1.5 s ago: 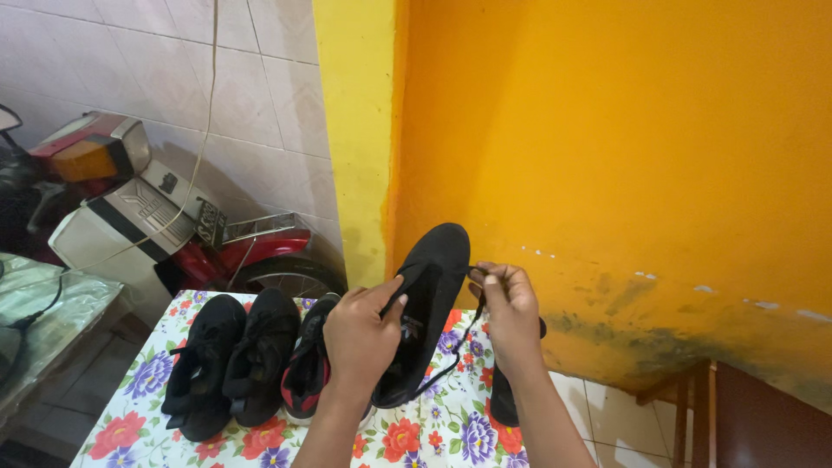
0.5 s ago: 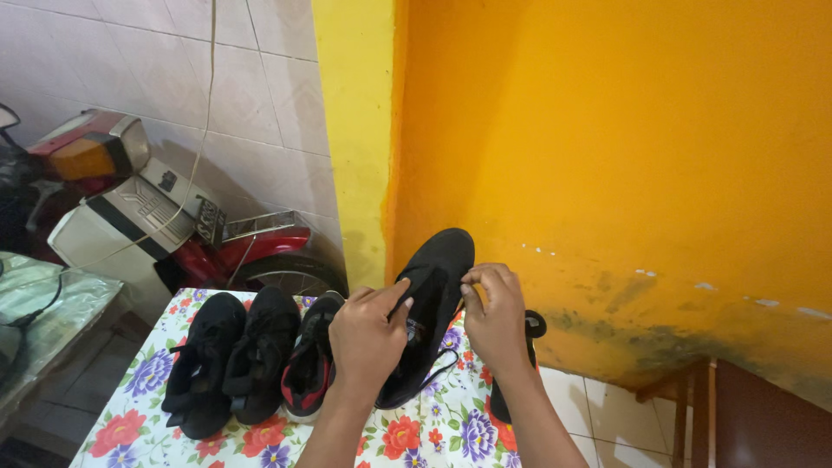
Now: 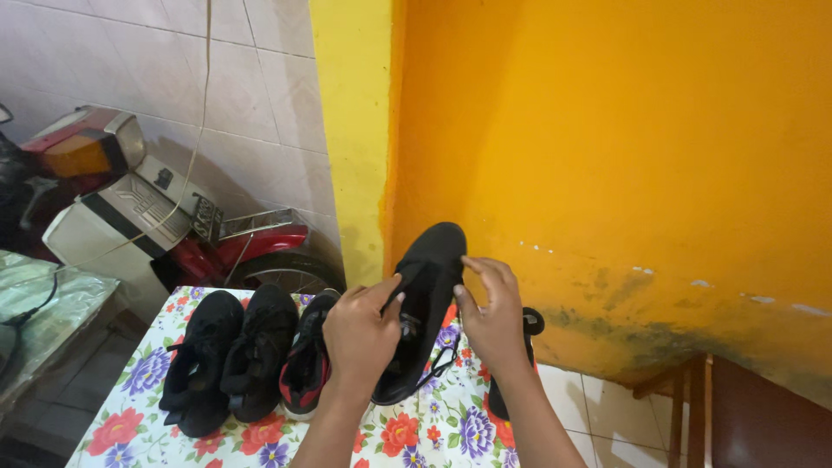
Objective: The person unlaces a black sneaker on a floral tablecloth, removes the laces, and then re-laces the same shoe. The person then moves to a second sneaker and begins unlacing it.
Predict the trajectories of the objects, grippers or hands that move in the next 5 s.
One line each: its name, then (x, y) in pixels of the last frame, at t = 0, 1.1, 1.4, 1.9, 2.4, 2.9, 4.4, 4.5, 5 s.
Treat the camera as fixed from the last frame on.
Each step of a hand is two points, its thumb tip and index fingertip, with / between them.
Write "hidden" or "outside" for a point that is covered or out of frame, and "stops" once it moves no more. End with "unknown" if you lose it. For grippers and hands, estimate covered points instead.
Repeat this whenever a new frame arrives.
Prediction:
black sneaker with white tongue label: (421, 312) (411, 309) (413, 310) (410, 311) (418, 316) (407, 315) (435, 347) (435, 347) (421, 345)
black shoelace: (446, 356) (453, 345) (453, 356) (454, 358) (448, 358) (457, 355) (477, 363) (477, 363) (458, 364)
left hand: (398, 297)/(397, 277) (385, 292)/(380, 272) (389, 296)/(385, 276) (384, 294)/(380, 275) (397, 301)/(395, 280) (382, 301)/(378, 282) (429, 322)/(427, 308) (426, 322)/(422, 310) (412, 326)/(405, 318)
right hand: (463, 291)/(469, 268) (478, 290)/(481, 288) (462, 291)/(465, 273) (498, 294)/(504, 295) (457, 292)/(462, 281) (508, 293)/(506, 295) (468, 285)/(474, 288) (470, 284)/(479, 287) (487, 322)/(477, 311)

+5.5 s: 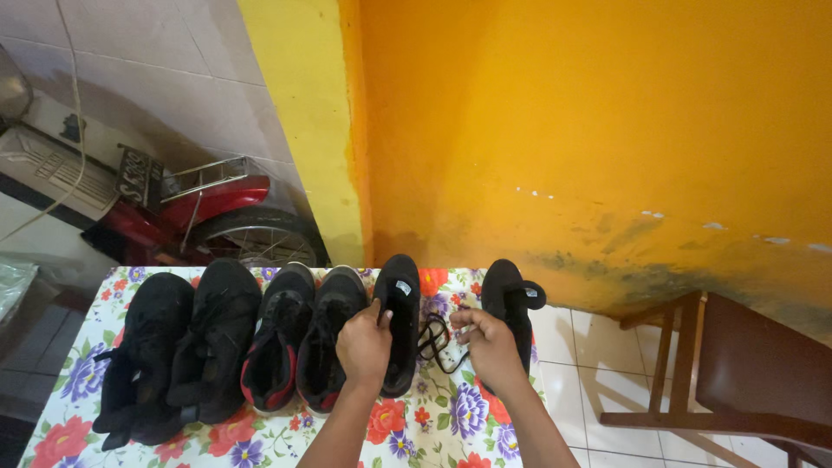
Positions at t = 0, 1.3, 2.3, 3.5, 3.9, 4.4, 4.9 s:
black shoelace: (438, 343) (423, 305) (379, 291) (383, 296) (409, 317) (431, 330) (400, 343)
left hand: (389, 311)/(378, 302) (242, 285)/(257, 295) (265, 272)/(271, 296) (315, 284)/(317, 312) (398, 289)/(417, 305) (424, 318)/(422, 344) (398, 332)/(396, 331)
right hand: (475, 339)/(453, 320) (516, 309)/(508, 301) (507, 310)/(508, 311) (509, 300)/(513, 298) (415, 367)/(413, 357) (430, 342)/(431, 304) (404, 326)/(413, 324)

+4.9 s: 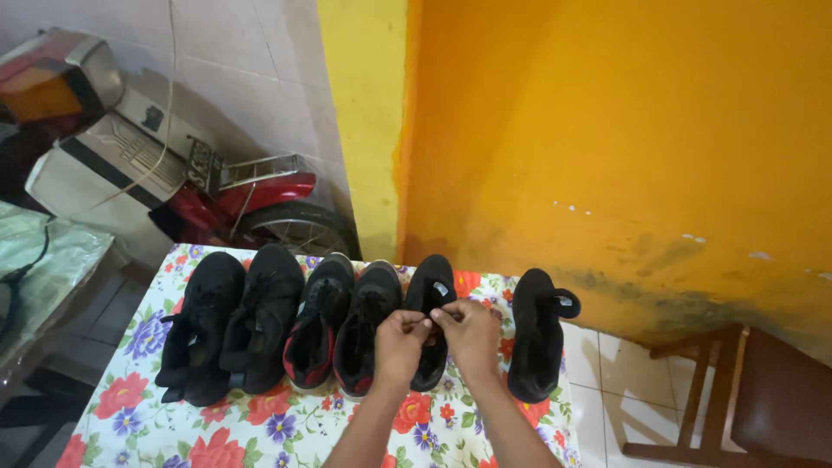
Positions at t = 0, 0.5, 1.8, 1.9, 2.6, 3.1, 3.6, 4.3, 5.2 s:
black sneaker with white tongue label: (429, 321) (429, 321) (445, 318) (458, 315) (488, 324) stops
black and red sneaker: (367, 326) (367, 326) (367, 326) (367, 326) (367, 326) (367, 326) (367, 326) (359, 357) (374, 380)
black shoelace: (369, 307) (369, 307) (369, 307) (369, 307) (369, 307) (369, 307) (369, 307) (369, 307) (378, 352)
left hand: (428, 318)/(427, 318) (424, 333)/(424, 329) (433, 323)/(427, 332) (448, 321)/(441, 329) (470, 327)/(462, 315) (354, 347)/(344, 331) (294, 356)/(290, 343) (309, 346)/(312, 334) (353, 374)/(348, 346)
right hand: (436, 312)/(444, 312) (431, 308)/(432, 303) (460, 339)/(469, 321) (473, 337)/(484, 318) (511, 345)/(522, 328) (475, 339)/(480, 317) (397, 360)/(396, 340) (369, 367)/(384, 348) (398, 349)/(390, 363)

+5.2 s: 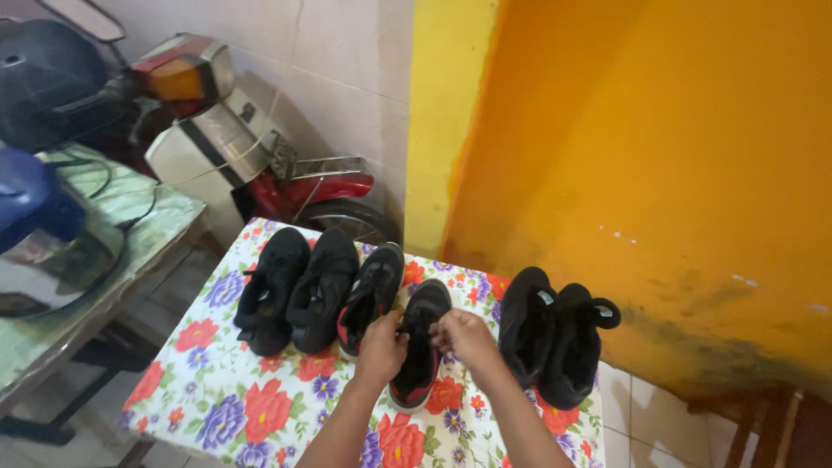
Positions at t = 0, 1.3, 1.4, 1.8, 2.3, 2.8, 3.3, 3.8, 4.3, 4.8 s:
black and red sneaker: (420, 344) (412, 340) (412, 340) (412, 340) (412, 340) (397, 338) (400, 338) (400, 338) (413, 341) (433, 345)
black shoelace: (422, 326) (413, 319) (417, 319) (448, 289) (419, 313) (409, 323) (441, 312) (417, 304) (438, 312) (438, 312)
left hand: (402, 336)/(401, 312) (407, 322)/(406, 320) (410, 322)/(409, 321) (405, 321)/(408, 323) (404, 318)/(407, 324) (390, 310)/(395, 315) (307, 251)/(316, 251) (378, 302)/(376, 291) (390, 338)/(392, 318) (410, 341)/(415, 318)
right hand: (445, 320)/(436, 331) (415, 322)/(423, 325) (422, 322)/(427, 323) (490, 271)/(482, 278) (459, 282)/(452, 292) (430, 313)/(426, 320) (506, 273)/(500, 279) (412, 329)/(426, 311) (433, 345)/(441, 330) (449, 353)/(461, 341)

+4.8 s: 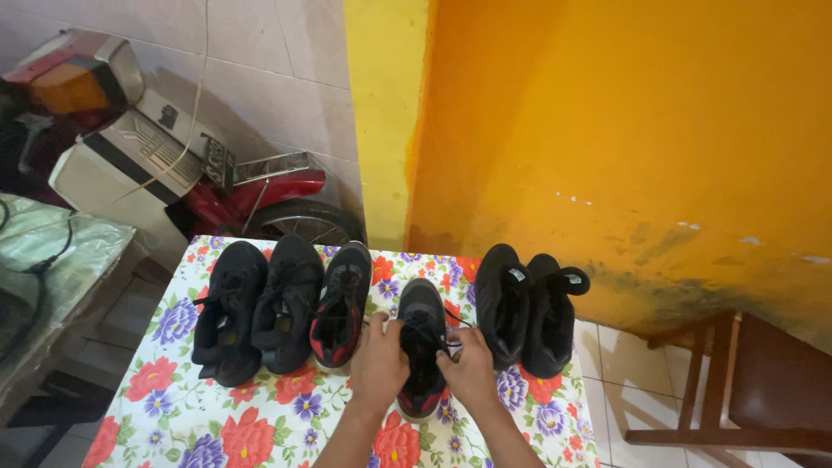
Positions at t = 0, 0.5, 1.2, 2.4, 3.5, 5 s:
black shoelace: (430, 325) (428, 331) (411, 333) (381, 343) (398, 340) (409, 333)
left hand: (396, 349)/(398, 323) (419, 343)/(421, 330) (402, 333)/(408, 325) (314, 324)/(327, 318) (405, 352)/(401, 338) (404, 349)/(394, 335)
right hand: (439, 352)/(448, 337) (435, 352)/(452, 334) (424, 340)/(431, 336) (442, 356)/(445, 337) (416, 353)/(418, 345) (450, 328)/(465, 310)

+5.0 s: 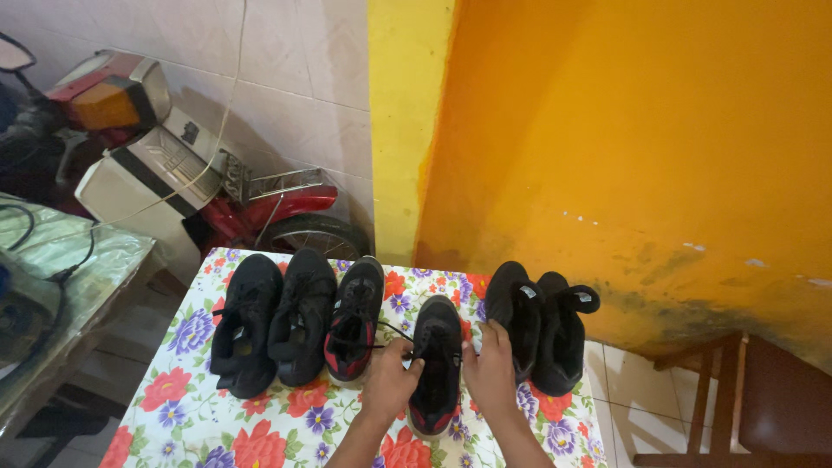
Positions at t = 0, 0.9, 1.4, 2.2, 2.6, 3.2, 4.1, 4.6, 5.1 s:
black shoelace: (429, 343) (435, 339) (420, 333) (422, 333) (419, 345) (397, 338) (413, 338) (430, 335) (435, 338)
left hand: (420, 360)/(410, 346) (435, 344)/(433, 346) (398, 320)/(409, 333) (432, 356)/(439, 327) (423, 335)/(430, 334) (361, 321)/(359, 289) (415, 353)/(412, 344) stops
right hand: (467, 340)/(481, 323) (459, 361)/(463, 367) (452, 364)/(461, 350) (435, 332)/(437, 330) (441, 364)/(450, 340) (437, 358)/(437, 338) (426, 362)/(429, 345) (462, 337)/(475, 316) (463, 337)/(467, 339)

